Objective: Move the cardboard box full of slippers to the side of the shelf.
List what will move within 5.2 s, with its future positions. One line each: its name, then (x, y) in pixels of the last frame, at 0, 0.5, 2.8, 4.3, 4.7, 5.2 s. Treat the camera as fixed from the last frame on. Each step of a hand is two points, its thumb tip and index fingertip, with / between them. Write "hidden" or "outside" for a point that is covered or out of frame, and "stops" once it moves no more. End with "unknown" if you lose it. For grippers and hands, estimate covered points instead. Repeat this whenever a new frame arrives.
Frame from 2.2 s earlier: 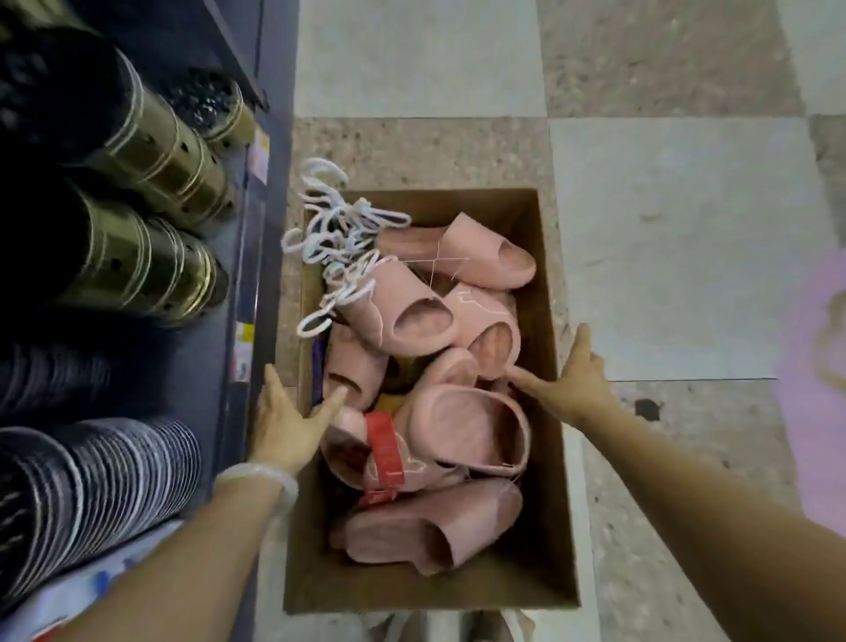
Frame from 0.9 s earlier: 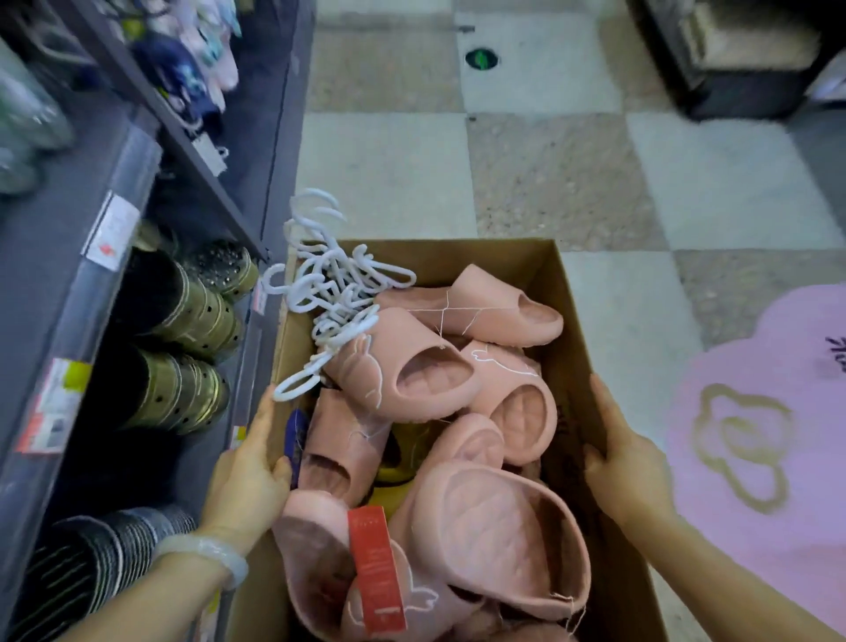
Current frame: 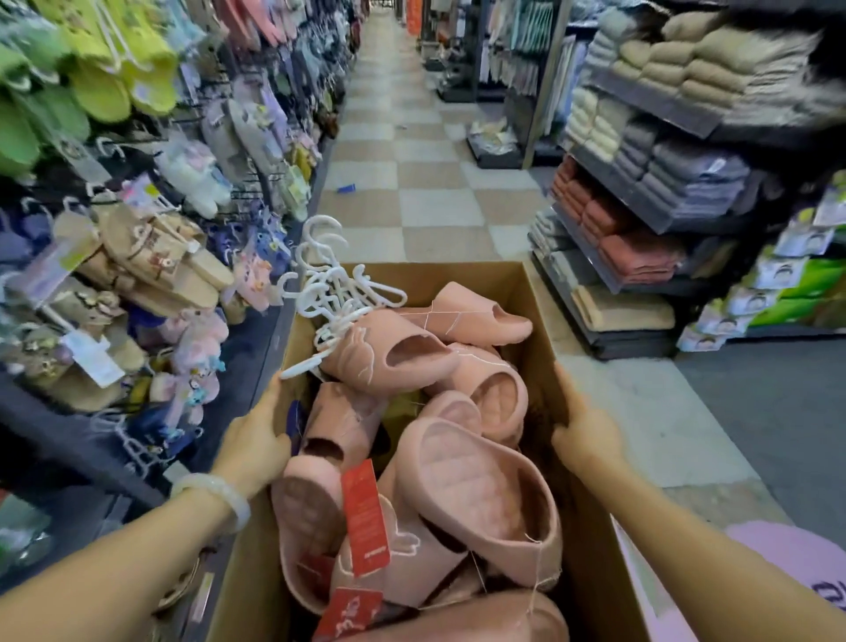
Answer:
cardboard box of slippers: (423, 463) (435, 267) (366, 100) (363, 163) (361, 161) (357, 156)
left hand: (279, 430)/(274, 360) (339, 259)/(332, 218) (340, 104)/(337, 95) (343, 159)/(340, 152) (339, 159)/(333, 157) (343, 153)/(335, 147)
right hand: (563, 425)/(560, 356) (514, 240)/(509, 197) (394, 102)/(392, 93) (383, 161)/(384, 151) (377, 160)/(380, 153) (375, 161)/(381, 156)

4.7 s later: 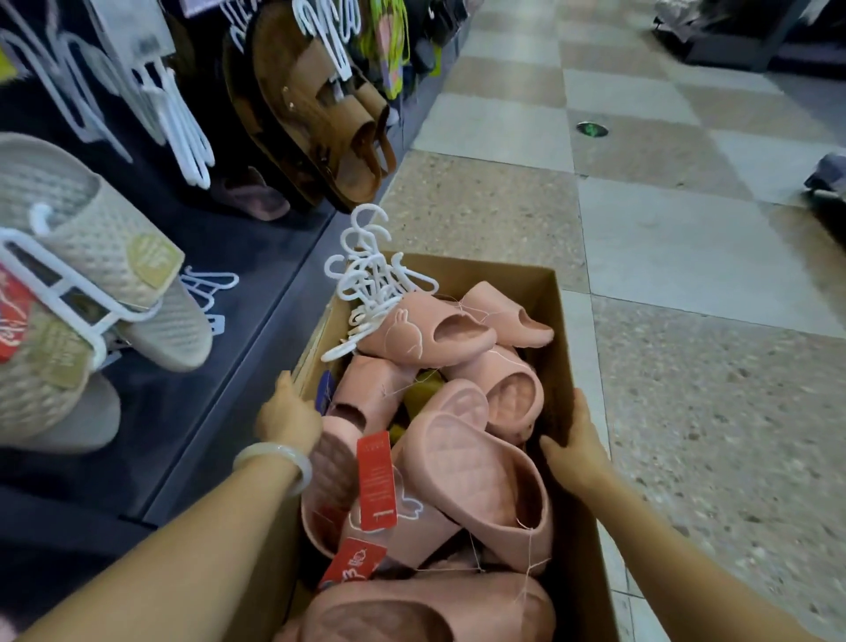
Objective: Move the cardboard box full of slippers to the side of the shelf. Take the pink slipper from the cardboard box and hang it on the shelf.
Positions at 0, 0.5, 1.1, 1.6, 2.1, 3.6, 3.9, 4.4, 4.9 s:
cardboard box of slippers: (436, 463) (421, 407) stops
pink rabbit slipper: (473, 487) (473, 487) (473, 487) (473, 487) (473, 487) (439, 393) (458, 407) (497, 461) (497, 461)
pink rabbit slipper: (430, 612) (430, 612) (430, 612) (430, 612) (430, 612) (430, 612) (430, 612) (430, 612) (427, 576)
white plastic slipper hanger: hidden hidden (367, 302) (434, 317) (420, 294) (499, 282) (530, 270) (465, 391) (458, 391)
left hand: (306, 400)/(286, 367) (340, 364)/(298, 317) (329, 201)/(312, 251) (375, 273)/(388, 268) (410, 298)/(426, 305) (445, 316)/(450, 294) (437, 304)/(424, 276) (418, 376)/(422, 376) (433, 339)/(429, 329)
right hand: (541, 440)/(567, 382) (531, 441)/(569, 388) (502, 304)/(523, 275) (424, 297)/(433, 289) (421, 277)/(421, 254) (505, 281)/(501, 278) (537, 261)/(535, 265) (454, 374)/(456, 378) (449, 371)/(451, 377)

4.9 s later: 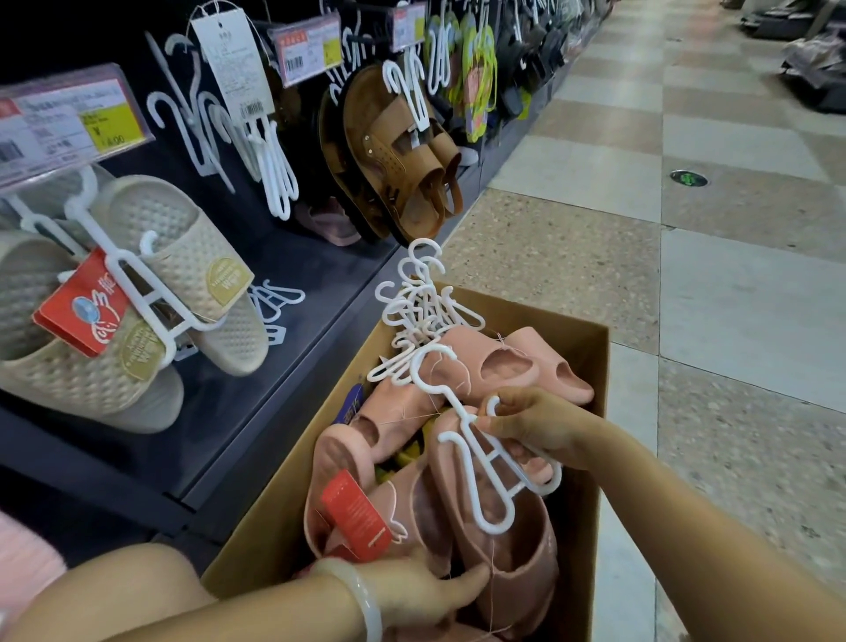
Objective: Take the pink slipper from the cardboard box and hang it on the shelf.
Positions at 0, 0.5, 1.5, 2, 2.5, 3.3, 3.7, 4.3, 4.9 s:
pink rabbit slipper: (500, 529) (500, 529) (497, 414) (504, 482) (512, 520) (512, 519) (521, 477) (391, 340) (427, 476)
pink rabbit slipper: (423, 629) (402, 577) (401, 481) (406, 494) (409, 491) (404, 478) (421, 501) (461, 410) (504, 448)
white plastic slipper hanger: (478, 443) (486, 429) (519, 337) (511, 403) (517, 401) (559, 346) (546, 348) (592, 310) (503, 380)
left hand: (464, 385)/(463, 374) (506, 547)/(487, 481) (447, 435)/(449, 418) (459, 457)/(457, 404) (489, 510)/(505, 436) (516, 570)/(498, 480) (507, 508)/(505, 480) (440, 339)/(424, 338) (449, 404)/(445, 401)
right hand: (472, 422)/(473, 428) (483, 411)/(480, 415) (523, 321)/(524, 333) (507, 385)/(504, 384) (517, 384)/(514, 394) (569, 337)/(574, 347) (555, 338)/(555, 346) (602, 295)/(608, 309) (506, 369)/(508, 379)

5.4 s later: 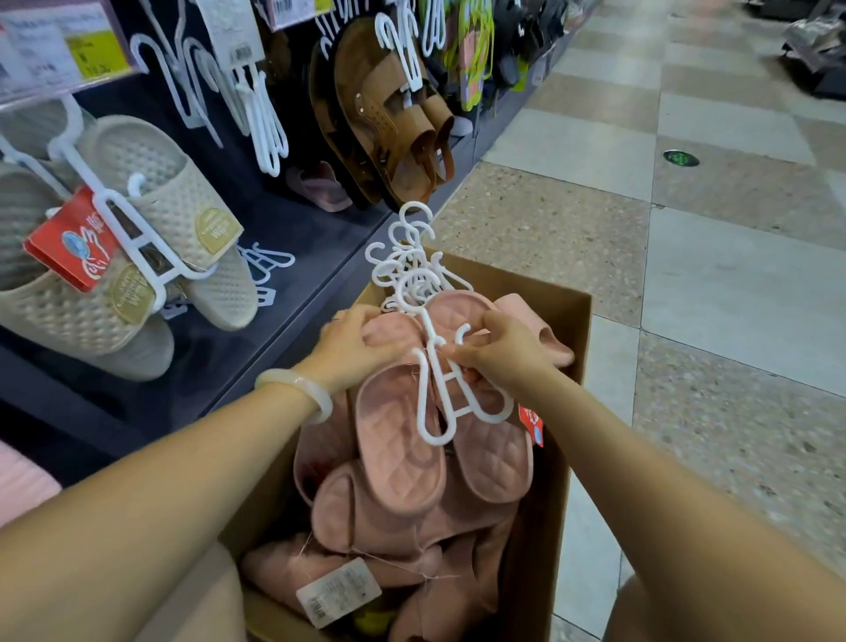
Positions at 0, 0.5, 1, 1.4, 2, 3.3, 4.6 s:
pink rabbit slipper: (399, 417) (399, 429) (396, 447) (400, 444) (402, 440) (374, 428) (333, 411)
pink rabbit slipper: (482, 404) (484, 414) (491, 435) (491, 435) (491, 442) (470, 419) (483, 370)
white plastic slipper hanger: (443, 364) (440, 363) (443, 400) (447, 428) (444, 360) (420, 367) (401, 338)
left hand: (416, 347)/(385, 320) (434, 361)/(427, 342) (424, 344)/(417, 358) (398, 306)/(399, 353) (449, 333)/(422, 332) (433, 324)/(398, 349) (402, 261)/(412, 277)
right hand: (440, 344)/(460, 338) (439, 343)/(460, 333) (439, 378)/(456, 368) (446, 419)/(447, 408) (451, 335)/(459, 344) (447, 364)/(467, 368) (388, 214)/(395, 223)

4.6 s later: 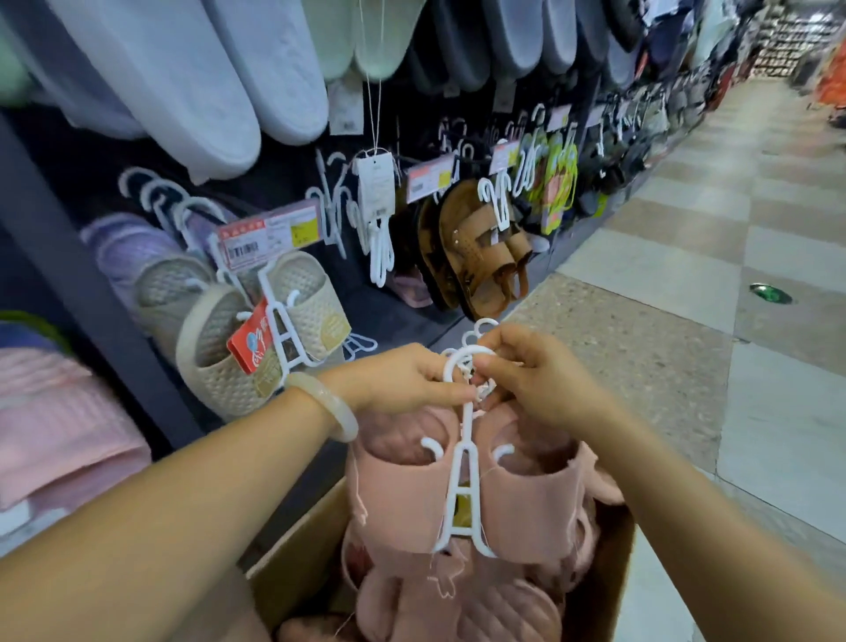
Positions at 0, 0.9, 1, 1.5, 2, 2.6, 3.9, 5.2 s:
pink rabbit slipper: (403, 510) outside outside hidden hidden hidden hidden hidden
pink rabbit slipper: (531, 503) (244, 372) (202, 381) outside outside outside outside outside
white plastic slipper hanger: (465, 457) (68, 363) (3, 377) hidden hidden hidden hidden outside
left hand: (475, 393)/(482, 410) (15, 214)/(45, 263) outside unknown
right hand: (470, 353)/(474, 361) (195, 262)/(181, 273) (148, 260)/(134, 271) unknown

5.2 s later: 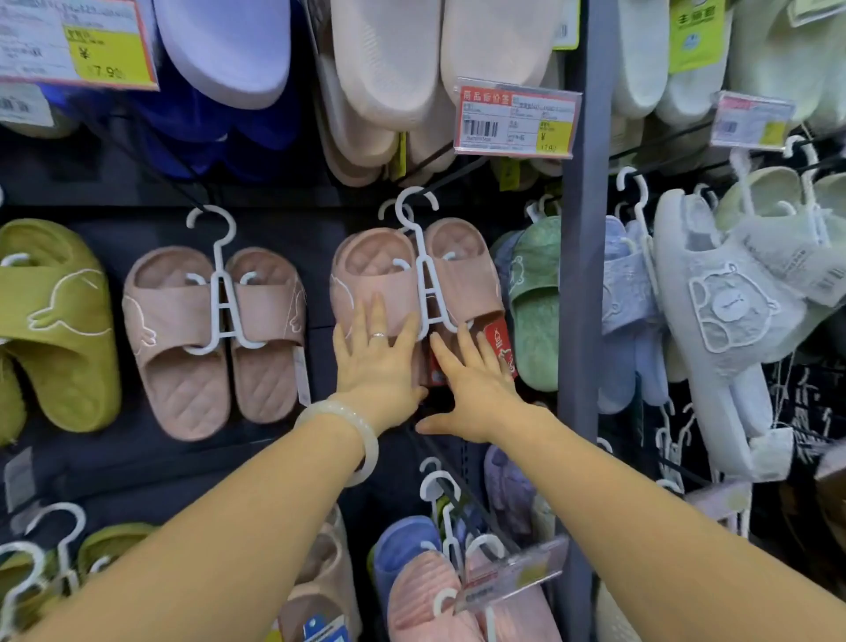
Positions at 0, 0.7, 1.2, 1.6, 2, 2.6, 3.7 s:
pink rabbit slipper: (465, 291) (502, 383) hidden hidden hidden hidden hidden
left hand: (424, 379)/(412, 304) outside outside outside outside outside outside
right hand: (415, 422)/(432, 326) outside outside outside outside outside outside

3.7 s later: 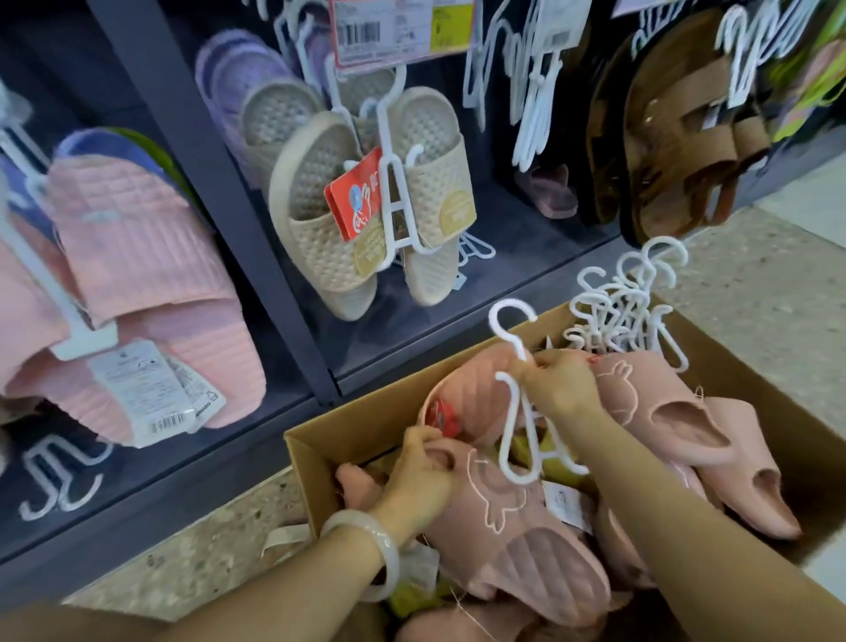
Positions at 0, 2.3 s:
white plastic slipper hanger: (526, 397) (558, 379)
pink slipper with red tag: (509, 529) (550, 534)
pink rabbit slipper: (473, 397) (534, 368)
left hand: (479, 468)/(449, 432) (426, 449)/(394, 420)
right hand: (509, 351)/(517, 377) (537, 330)/(519, 344)

